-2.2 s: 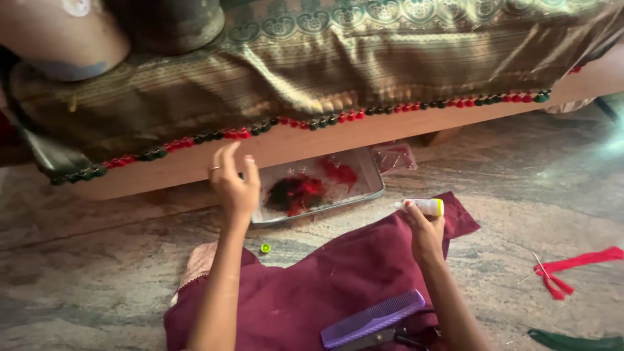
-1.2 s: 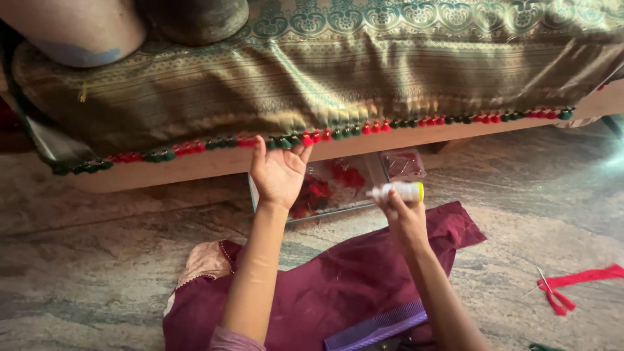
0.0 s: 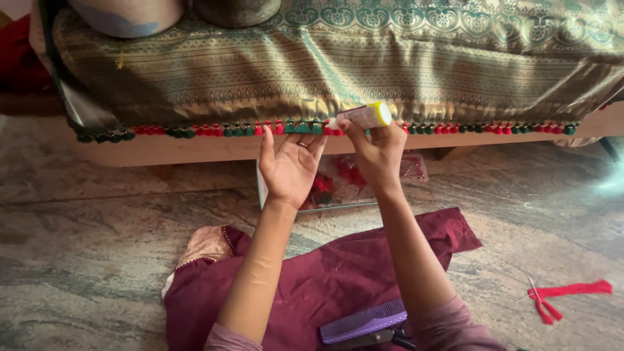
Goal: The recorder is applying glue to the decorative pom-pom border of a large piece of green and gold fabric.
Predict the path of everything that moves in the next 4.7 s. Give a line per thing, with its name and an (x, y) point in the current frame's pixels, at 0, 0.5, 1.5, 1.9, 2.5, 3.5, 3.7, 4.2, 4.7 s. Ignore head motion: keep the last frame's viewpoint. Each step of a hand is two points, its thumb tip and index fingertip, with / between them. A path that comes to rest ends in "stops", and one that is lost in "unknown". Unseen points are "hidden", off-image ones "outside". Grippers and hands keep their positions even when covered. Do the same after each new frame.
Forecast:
white glue bottle with yellow base: (363, 116) (363, 117) (371, 123) (372, 123) (384, 129) (338, 123) (336, 124) stops
left hand: (261, 128)/(309, 118) (261, 128)/(308, 118) (262, 131)/(311, 120) (262, 130)/(312, 119) (261, 134)/(309, 122) (298, 142)/(288, 130) (299, 144)/(287, 129) (301, 143)/(293, 133) (300, 143)/(293, 133)
right hand: (344, 122)/(347, 114) (344, 121)/(348, 112) (349, 126)/(355, 119) (352, 125)/(356, 117) (367, 132)/(372, 123) (319, 129)/(323, 121) stops

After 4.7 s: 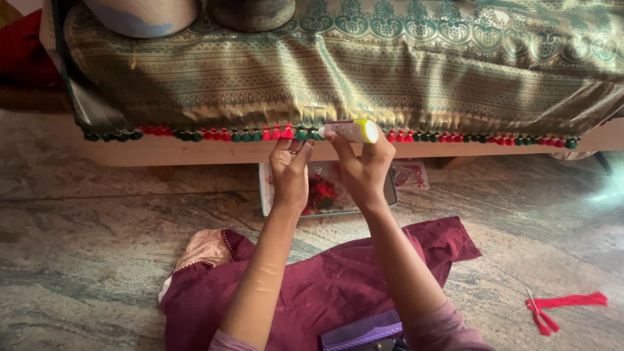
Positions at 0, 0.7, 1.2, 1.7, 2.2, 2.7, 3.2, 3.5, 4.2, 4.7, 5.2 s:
white glue bottle with yellow base: (350, 131) (356, 127) (341, 126) (338, 128) (337, 125) (330, 126) (321, 123) (312, 122) (291, 119) (265, 117) (247, 120)
left hand: (311, 144)/(305, 133) (274, 141)/(281, 134) (268, 142)/(278, 134) (259, 141)/(274, 134) (251, 143)/(273, 131) (248, 143)/(276, 130) (238, 146)/(269, 130) (223, 149)/(259, 131) (170, 159)/(202, 135) (156, 161)/(194, 134) (148, 163)/(185, 137)
right hand: (330, 133)/(334, 125) (336, 130)/(340, 121) (321, 128)/(326, 121) (320, 130)/(323, 122) (317, 128)/(322, 120) (309, 128)/(317, 120) (301, 126)/(305, 119) (292, 126)/(298, 118) (270, 124)/(274, 117) (244, 123)/(246, 116) (227, 127)/(231, 120)

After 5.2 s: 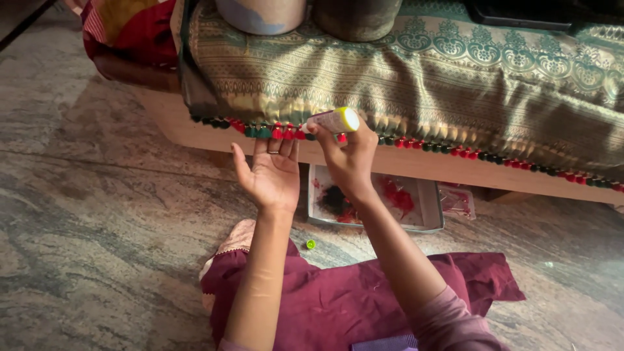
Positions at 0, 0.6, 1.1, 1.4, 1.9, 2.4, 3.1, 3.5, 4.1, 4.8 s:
white glue bottle with yellow base: (332, 121) (338, 121) (317, 117) (318, 118) (318, 117) (278, 110) (267, 110) (255, 108) (250, 111) (227, 105)
left hand: (231, 147)/(267, 128) (217, 147)/(251, 126) (201, 145)/(233, 115) (203, 146)/(235, 115) (179, 149)/(214, 115) (171, 148)/(205, 119) (163, 152)/(199, 119) (155, 151)/(190, 115) (153, 153)/(188, 115) (138, 157)/(167, 116)
right hand: (312, 124)/(317, 118) (318, 123)/(323, 117) (296, 122)/(300, 116) (296, 123)/(302, 117) (297, 121)/(303, 116) (257, 116)/(261, 109) (246, 117)/(253, 109) (235, 117)/(238, 110) (230, 119)/(235, 111) (207, 115)/(212, 105)

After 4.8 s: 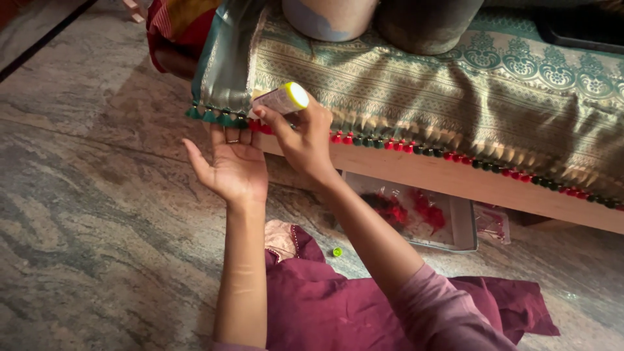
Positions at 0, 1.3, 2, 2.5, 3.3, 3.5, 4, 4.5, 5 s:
white glue bottle with yellow base: (281, 100) (270, 102) (254, 98) (260, 100) (244, 94) (243, 97) (257, 103) (277, 107) (279, 111)
left hand: (183, 144)/(215, 105) (179, 143)/(214, 109) (183, 143)/(215, 116) (184, 145)/(217, 116) (182, 149)/(213, 118) (181, 150)/(212, 118) (180, 152)/(212, 120) (179, 154)/(210, 117) (182, 154)/(215, 118)
right hand: (260, 108)/(265, 99) (248, 110)/(254, 102) (232, 111)/(239, 97) (236, 108)/(243, 99) (219, 106)/(228, 94) (220, 109)/(228, 98) (234, 112)/(241, 100) (254, 115)/(260, 109) (257, 120)/(264, 113)

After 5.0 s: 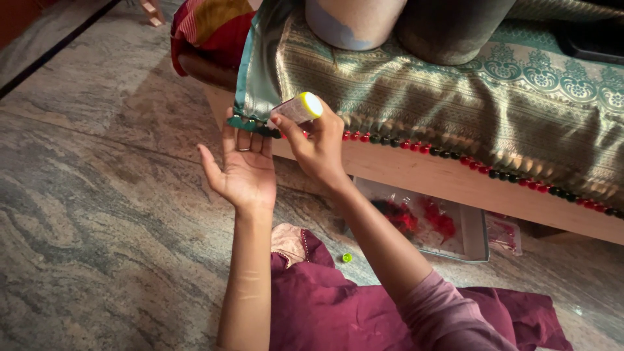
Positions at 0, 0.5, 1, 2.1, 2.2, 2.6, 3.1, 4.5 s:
white glue bottle with yellow base: (296, 109) (397, 213) (460, 327) (436, 301) (437, 300) (435, 305) (417, 307) outside
small yellow-green glue cap: (346, 257) (346, 257) (361, 242) (416, 282) (416, 281) (419, 279) (419, 287) outside
green and gold fabric with pom-pom border: (508, 111) (477, 101) stops
left hand: (197, 147)/(230, 113) (278, 176)/(296, 163) (361, 255)/(360, 249) (390, 270)/(396, 272) (390, 270)/(396, 272) (394, 270)/(401, 272) (404, 286)/(403, 273) outside
right hand: (275, 116)/(281, 110) (385, 212)/(396, 199) (452, 327)/(464, 320) (436, 312)/(444, 300) (437, 311)/(446, 301) (433, 315)/(442, 304) (432, 314)/(419, 308) outside

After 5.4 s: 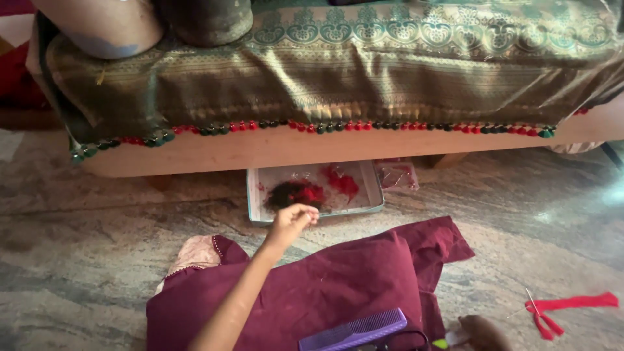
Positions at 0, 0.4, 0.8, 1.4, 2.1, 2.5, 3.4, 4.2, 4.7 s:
white glue bottle with yellow base: (456, 337) hidden hidden hidden hidden hidden hidden (445, 330) (445, 330)
green and gold fabric with pom-pom border: (331, 66) (323, 82) (324, 83) (324, 79) (327, 72) (328, 70) (331, 65) (337, 67) hidden
left hand: (310, 215)/(316, 211) (306, 147)/(312, 144) (274, 140)/(292, 139) (240, 138)/(286, 125) (197, 141)/(236, 118) (162, 143)/(202, 122) (51, 140)/(95, 113) outside/(7, 112) (22, 139)/(25, 129)
right hand: (472, 331)/(472, 319) (360, 203)/(365, 201) (330, 136)/(314, 133) (361, 120)/(340, 109) (401, 121)/(389, 111) (428, 126)/(414, 108) (510, 136)/(497, 108) outside unknown

